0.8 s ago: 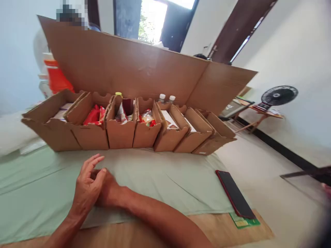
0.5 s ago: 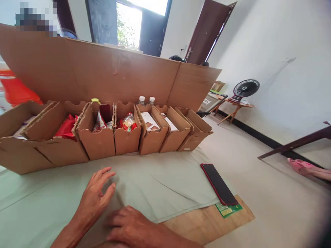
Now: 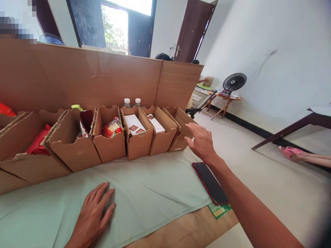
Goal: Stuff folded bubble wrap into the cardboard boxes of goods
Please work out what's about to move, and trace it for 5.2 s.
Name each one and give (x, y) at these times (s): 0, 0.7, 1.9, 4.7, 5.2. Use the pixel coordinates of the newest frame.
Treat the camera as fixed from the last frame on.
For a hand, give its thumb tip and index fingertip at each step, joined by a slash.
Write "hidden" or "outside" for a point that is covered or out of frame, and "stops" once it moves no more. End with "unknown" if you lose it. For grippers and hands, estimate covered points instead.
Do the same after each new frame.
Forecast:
cardboard box with red snack packets: (182, 130) (180, 155) (163, 156) (153, 155) (153, 155)
left hand: (111, 203)/(113, 190) (109, 202)/(112, 192) (138, 188)/(135, 162) outside outside
right hand: (187, 136)/(184, 127) (182, 156)/(179, 160) (192, 161)/(182, 158) unknown

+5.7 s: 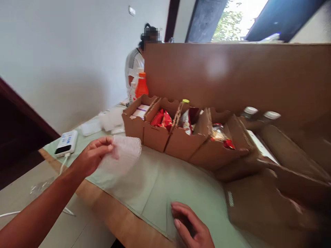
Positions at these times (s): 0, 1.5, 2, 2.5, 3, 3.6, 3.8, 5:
small bubble wrap sheet: (122, 154) (190, 204) (191, 208) (187, 206) (186, 205) (186, 209) (186, 207) (193, 218)
left hand: (113, 146)/(112, 145) (169, 234)/(175, 209) (175, 219)/(178, 208) (169, 227)/(179, 215) (173, 214)/(180, 208) (170, 220)/(179, 219) (174, 211)/(180, 206) (178, 230)/(177, 215)

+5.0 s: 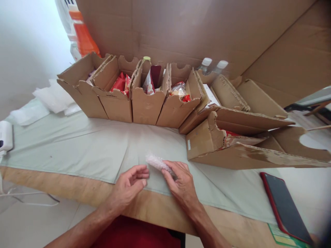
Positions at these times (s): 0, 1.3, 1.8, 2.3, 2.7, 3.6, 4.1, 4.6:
cardboard box with red snack packets: (248, 143) (248, 143) (248, 143) (263, 151) (263, 155) (264, 146) (268, 158) (206, 124)
small bubble wrap sheet: (159, 165) (164, 187) (203, 196) outside (224, 150) (302, 194) stops
left hand: (147, 177)/(147, 168) (164, 198)/(169, 197) (198, 202)/(215, 192) (235, 161)/(252, 163) (228, 164)/(253, 166) (204, 157)/(202, 128) (217, 167)/(206, 138) (171, 141)/(161, 126)
right hand: (164, 168)/(160, 163) (176, 188)/(174, 185) (240, 204)/(236, 198) outside (245, 146)/(239, 147) outside (277, 178)/(267, 172) (234, 146)/(228, 139)

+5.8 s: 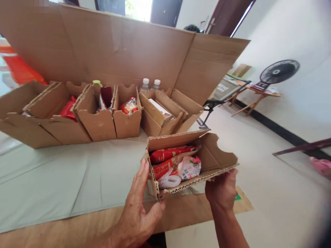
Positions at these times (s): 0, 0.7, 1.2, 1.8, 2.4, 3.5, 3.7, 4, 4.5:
cardboard box with red snack packets: (187, 164) (215, 151) (215, 154) (211, 138) (203, 122) (199, 120) (197, 119) (196, 119) (198, 121)
cardboard box with white carton: (185, 110) (185, 110) (185, 113) (175, 117) (174, 116) (172, 117) stops
left hand: (157, 198)/(147, 165) (177, 168)/(186, 153) (192, 118)/(192, 118) (172, 120)/(173, 123) (170, 119)/(171, 124) (151, 152)/(161, 145) (139, 163)/(142, 154) (139, 163)/(141, 159) (140, 164)/(141, 159)
right hand: (231, 165)/(219, 151) (235, 160)/(221, 152) (205, 174)/(206, 169) (210, 155)/(208, 150) (201, 139)/(199, 132) (192, 136)/(193, 135) (189, 138)/(192, 135) (190, 138)/(196, 132) (191, 137)/(199, 131)

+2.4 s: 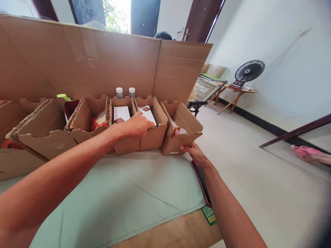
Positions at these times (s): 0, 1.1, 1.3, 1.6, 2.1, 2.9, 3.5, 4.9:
cardboard box with red snack packets: (180, 129) (177, 126) (175, 125) (174, 125) (176, 128) (175, 124) (162, 124) (162, 124)
cardboard box with white carton: (151, 124) (150, 125) (150, 125) (150, 125) (150, 125) (150, 125) (151, 123) (152, 183)
left hand: (143, 129)/(145, 134) (125, 171)/(134, 161) (115, 184)/(118, 172) (115, 184)/(118, 178) (115, 185)/(118, 178) (115, 184)/(118, 177) (112, 184)/(117, 178) (110, 235)/(109, 196)
right hand: (181, 147)/(179, 139) (173, 144)/(175, 142) (171, 145)/(175, 142) (172, 146)/(178, 138) (172, 145)/(181, 137) (163, 143)/(186, 135) (147, 137)/(146, 126) (167, 167)/(163, 163)

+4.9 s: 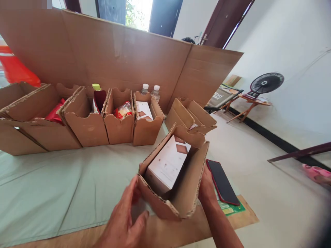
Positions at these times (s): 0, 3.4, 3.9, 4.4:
cardboard box with white carton: (173, 172) (143, 139) stops
left hand: (142, 207)/(137, 177) outside outside outside

